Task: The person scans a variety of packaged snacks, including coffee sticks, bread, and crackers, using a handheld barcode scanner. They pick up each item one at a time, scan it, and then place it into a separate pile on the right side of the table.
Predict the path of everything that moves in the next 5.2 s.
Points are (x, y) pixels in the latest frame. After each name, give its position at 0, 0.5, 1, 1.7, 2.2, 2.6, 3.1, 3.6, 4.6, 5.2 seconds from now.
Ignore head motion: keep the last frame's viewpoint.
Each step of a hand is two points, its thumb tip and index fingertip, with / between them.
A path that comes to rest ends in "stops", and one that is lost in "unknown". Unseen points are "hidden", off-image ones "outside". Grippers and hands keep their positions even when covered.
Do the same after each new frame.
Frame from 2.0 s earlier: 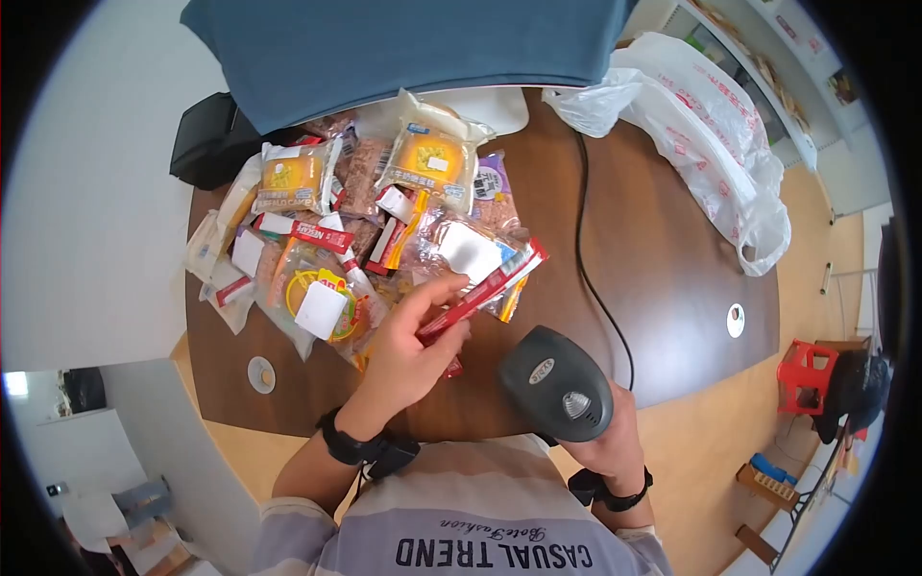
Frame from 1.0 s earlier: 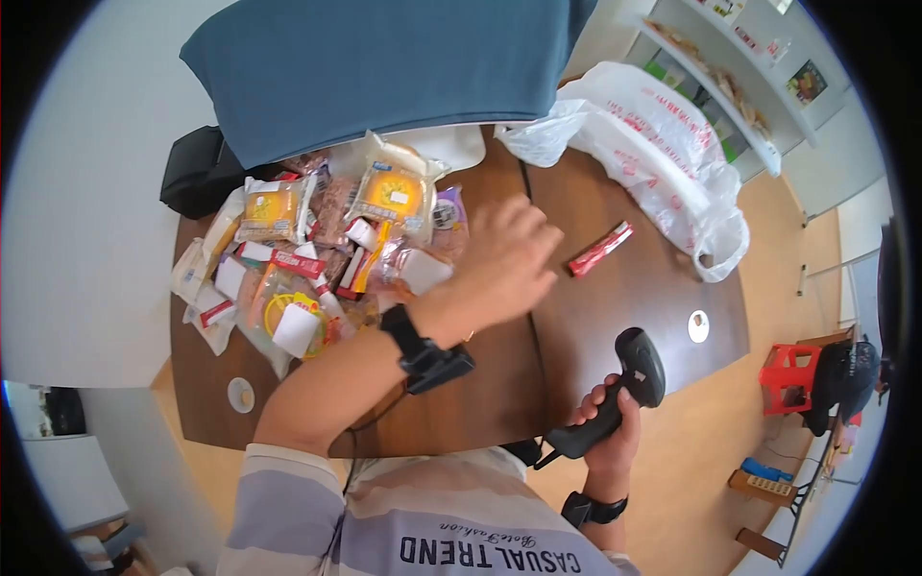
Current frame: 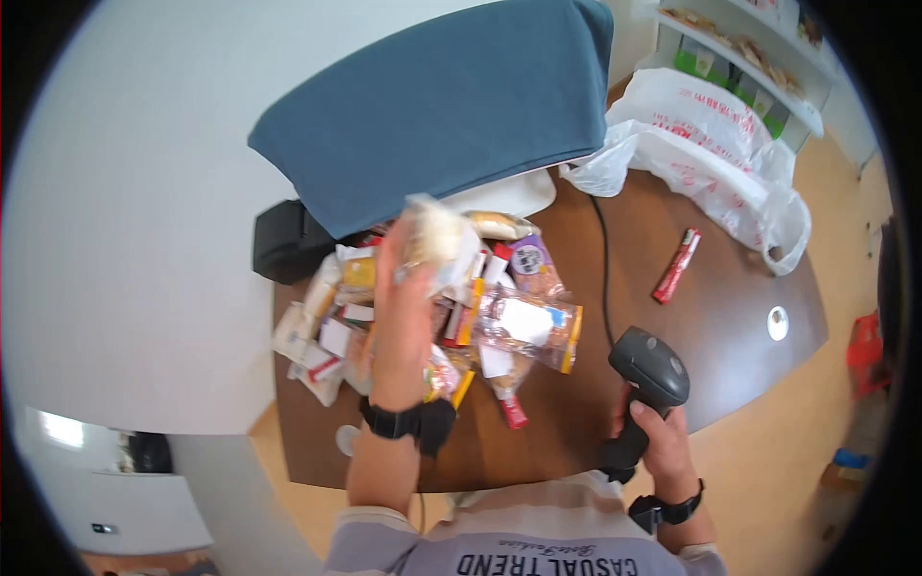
dark grey barcode scanner: (645, 380) (580, 405) (580, 426) (642, 425) (611, 412) (633, 397) (608, 403) (625, 415) (617, 397) (634, 386)
cream cake packet with white label: (438, 245) (469, 328) (503, 345) (706, 283) (744, 295) stops
cream cake packet: (498, 226) (498, 226) (498, 226) (498, 226) (506, 232) (522, 250) (536, 319) (649, 278) (720, 249) (720, 249)
orange-edged clear bread packet: (527, 324) (527, 324) (527, 324) (527, 324) (527, 324) (527, 324) (527, 324) (527, 324) (540, 309) (582, 317)
left hand: (421, 264)/(409, 215) (409, 344)/(461, 286) (495, 376)/(494, 309) (693, 271)/(674, 240) (482, 242)/(496, 216) (515, 251)/(517, 228) (529, 328)/(524, 292) (652, 267)/(645, 245) (526, 335)/(529, 292) (570, 355)/(567, 300)
right hand: (634, 406)/(626, 384) (574, 450)/(578, 397) (578, 455)/(586, 420) (615, 463)/(630, 425) (592, 448)/(600, 418) (609, 432)/(618, 394) (595, 438)/(605, 393) (609, 454)/(621, 409) (603, 429)/(606, 401) (613, 419)/(618, 395)

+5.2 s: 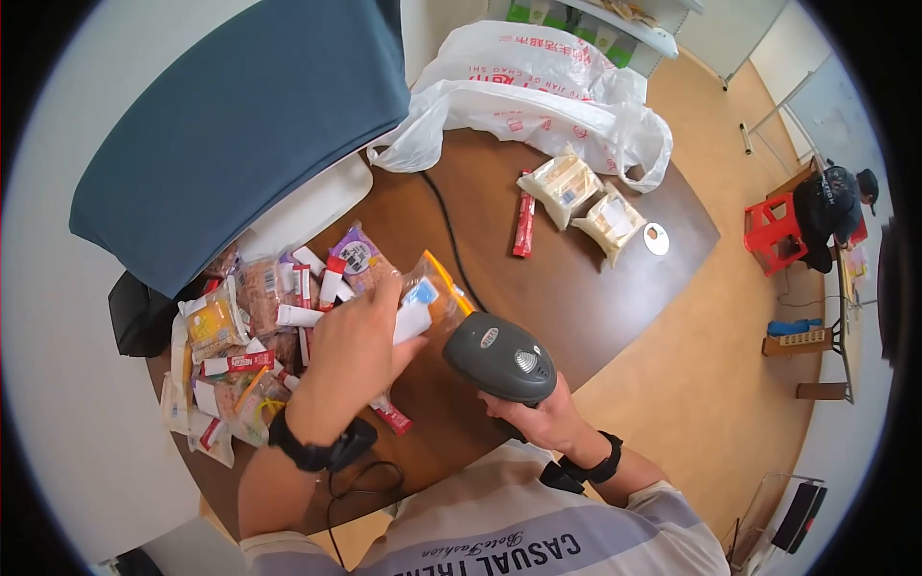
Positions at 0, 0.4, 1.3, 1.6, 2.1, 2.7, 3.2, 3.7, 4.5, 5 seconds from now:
dark grey barcode scanner: (500, 359) (533, 365) (490, 372) (480, 377) (462, 387) (453, 393) (531, 367) (530, 360) (524, 356) (469, 385)
orange-edged clear bread packet: (421, 302) (535, 224) stops
red Nescafe stick with white label: hidden hidden (312, 283) (345, 334) (361, 333) (395, 345) (547, 180) stops
purple-topped snack packet: (360, 259) (360, 259) (360, 259) (360, 259) (360, 259) (360, 259) (360, 259) (369, 271) (380, 319) (382, 336)
left hand: (419, 348)/(395, 292) (452, 241)/(425, 185) (265, 252)/(248, 224) (287, 312)/(283, 316) (324, 386)/(323, 356) (366, 382)/(364, 357) (511, 206)/(503, 190) (370, 269)/(341, 219) (361, 320)/(337, 289) (381, 357)/(353, 318)
right hand: (489, 400)/(486, 373) (515, 404)/(512, 381) (480, 414)/(476, 383) (471, 422)/(469, 387) (458, 430)/(447, 401) (458, 432)/(448, 393) (518, 388)/(508, 373) (517, 385)/(506, 367) (506, 387)/(502, 373) (469, 425)/(462, 392)

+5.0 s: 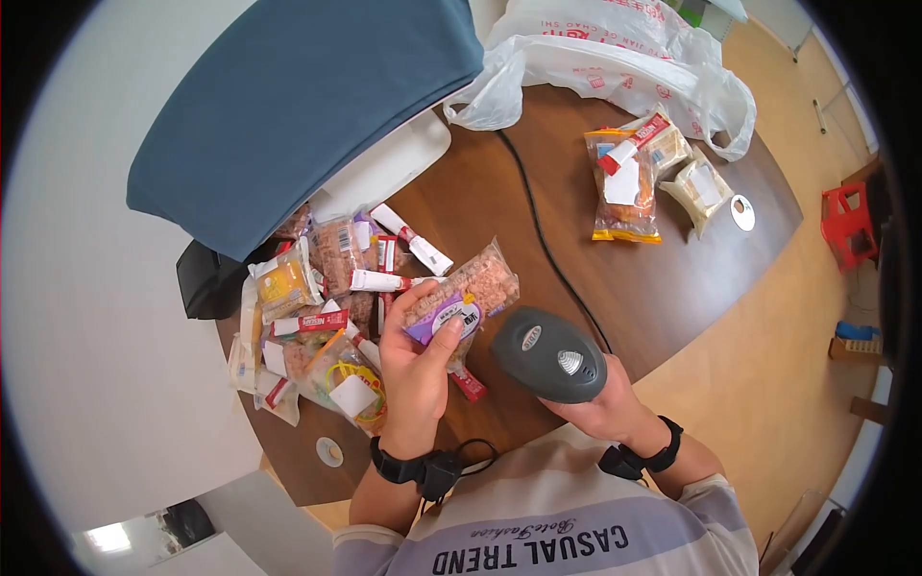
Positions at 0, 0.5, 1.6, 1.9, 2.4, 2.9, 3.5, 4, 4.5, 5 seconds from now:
dark grey barcode scanner: (549, 356) (572, 355) (626, 362) (607, 364) (582, 354) (514, 401) (562, 388) (608, 388) (547, 395) (547, 388)
purple-topped snack packet: (461, 298) (491, 282) (669, 275) stops
white-wrapped coffee stick: (392, 282) (392, 282) (392, 282) (426, 291) (364, 306) (408, 322) (487, 233) (558, 138) stops
left hand: (458, 321)/(430, 279) (484, 291)/(478, 259) (444, 295)/(454, 256) (397, 291)/(400, 269) (352, 314)/(393, 293) (402, 328)/(430, 304) (487, 250)/(508, 235) (532, 205)/(523, 152) (405, 346)/(434, 315) (398, 349)/(405, 311)
right hand: (544, 399)/(541, 363) (571, 402)/(566, 355) (596, 403)/(590, 374) (579, 414)/(573, 380) (565, 391)/(558, 360) (530, 430)/(522, 396) (566, 431)/(555, 391) (590, 435)/(590, 385) (546, 437)/(537, 401) (541, 427)/(536, 387)

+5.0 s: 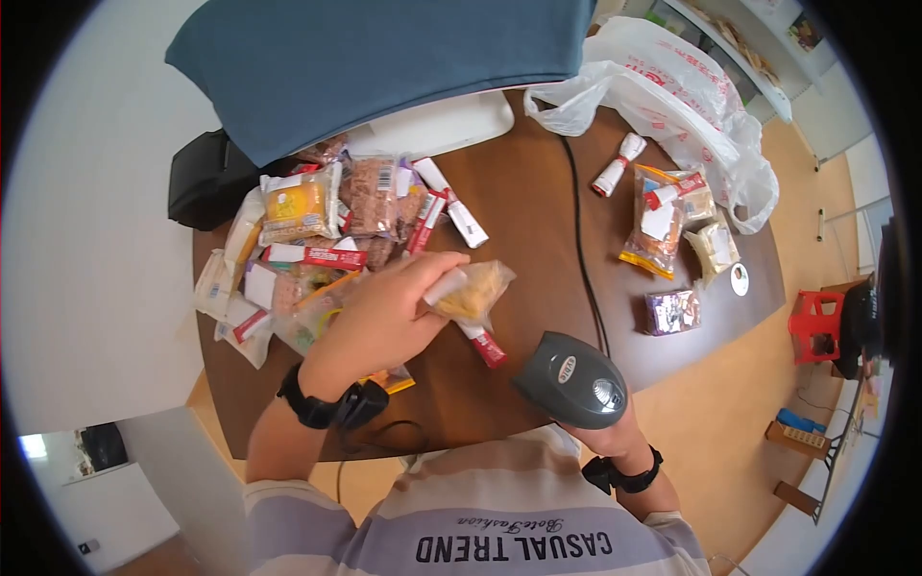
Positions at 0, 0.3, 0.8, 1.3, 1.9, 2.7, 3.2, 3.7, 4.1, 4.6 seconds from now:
dark grey barcode scanner: (571, 380) (556, 378) (546, 383) (549, 389) (584, 392) (620, 378) (601, 370) (537, 365) (531, 366) (549, 356)
clear packet of golden crackers: (470, 291) (420, 306) (444, 304) (450, 313) (533, 257) (598, 197) stops
red coffee stick with white label: (481, 343) (481, 343) (481, 343) (481, 343) (481, 343) (481, 343) (498, 291) (458, 295) (459, 300) (472, 327)
left hand: (435, 306)/(458, 269) (421, 312)/(446, 292) (410, 297)/(449, 277) (436, 306)/(461, 289) (548, 264)/(550, 238) (489, 269)/(485, 238) (475, 296)/(478, 282) (452, 300)/(464, 280) (455, 319)/(453, 285) (463, 343)/(466, 312)
right hand: (556, 418)/(560, 377) (543, 428)/(543, 367) (541, 424)/(540, 378) (549, 424)/(543, 379) (566, 431)/(559, 380) (603, 414)/(591, 369) (580, 410)/(572, 362) (531, 399)/(529, 377) (524, 405)/(523, 375) (543, 395)/(547, 348)

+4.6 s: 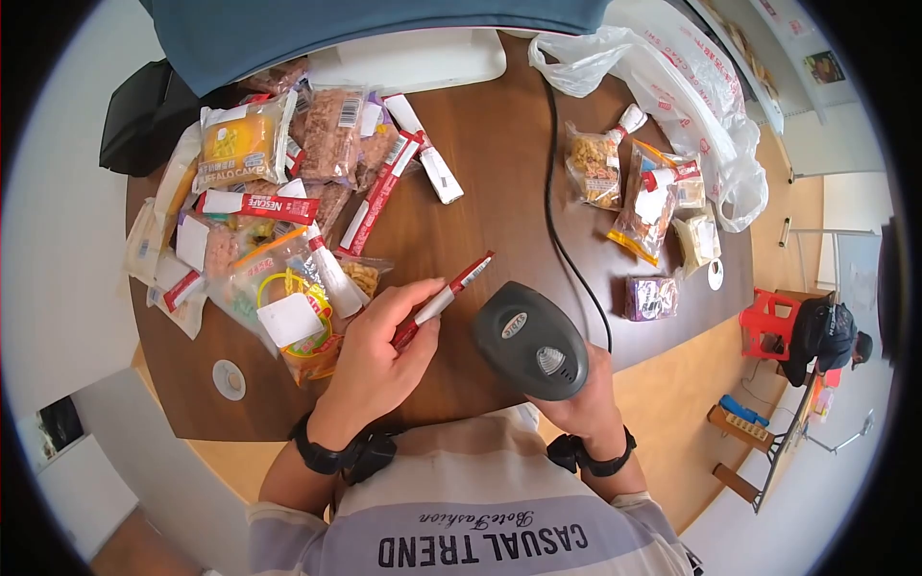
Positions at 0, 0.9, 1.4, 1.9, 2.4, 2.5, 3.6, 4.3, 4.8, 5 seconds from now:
dark grey barcode scanner: (530, 341) (600, 351) (584, 359) (593, 365) (565, 349) (563, 348) (510, 353) (565, 336) (599, 368) (598, 355)
red coffee stick with white label: (441, 300) (599, 191) (623, 170) (623, 170) (623, 170) (623, 170) (623, 170) (623, 170) hidden hidden
white-wrapped coffee stick: (424, 148) (424, 148) (397, 112) (505, 206) (465, 255) (464, 253) (471, 244) (451, 241) (635, 188) (614, 207)
left hand: (432, 321)/(438, 284) (610, 230)/(616, 183) (443, 177)/(460, 159) (554, 181)/(558, 178) (455, 207)/(500, 209) (457, 209)/(502, 206) (442, 196)/(480, 198) (480, 228)/(476, 220) (660, 220)/(664, 159) (490, 223)/(486, 167)
right hand: (521, 384)/(530, 333) (576, 388)/(569, 348) (558, 401)/(557, 352) (566, 405)/(566, 349) (533, 389)/(537, 331) (531, 388)/(536, 328) (509, 391)/(517, 348) (542, 383)/(540, 352) (565, 408)/(573, 365) (569, 391)/(576, 344)

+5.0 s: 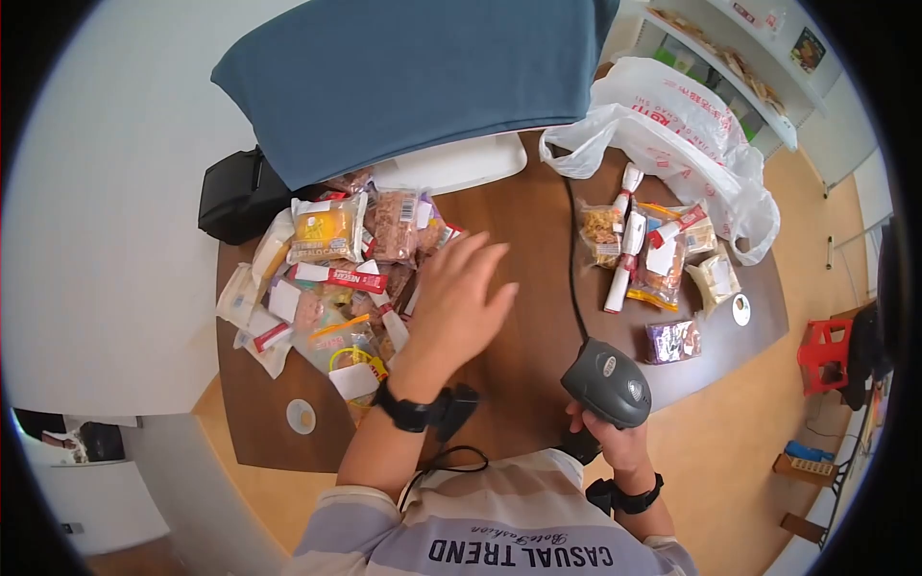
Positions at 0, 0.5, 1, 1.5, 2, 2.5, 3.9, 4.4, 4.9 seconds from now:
dark grey barcode scanner: (606, 384) (582, 389) (586, 387) (555, 380) (555, 371) (570, 370) (621, 416) (612, 413) (606, 429)
red coffee stick: (439, 252) (458, 269) (509, 275) (519, 318) (515, 337) (516, 339) (635, 272) stops
left hand: (507, 285)/(500, 244) (442, 287)/(435, 275) (501, 299)/(502, 279) (512, 329)/(526, 311) (502, 347)/(521, 324) (505, 349)/(523, 323) (568, 280)/(577, 257) (347, 376)/(313, 337) (376, 405)/(316, 373)
right hand: (582, 416)/(589, 378) (562, 425)/(569, 385) (561, 426)/(566, 392) (540, 413)/(541, 388) (551, 405)/(559, 372) (559, 403)/(570, 376) (588, 446)/(611, 405) (593, 426)/(596, 409) (578, 457)/(593, 418)

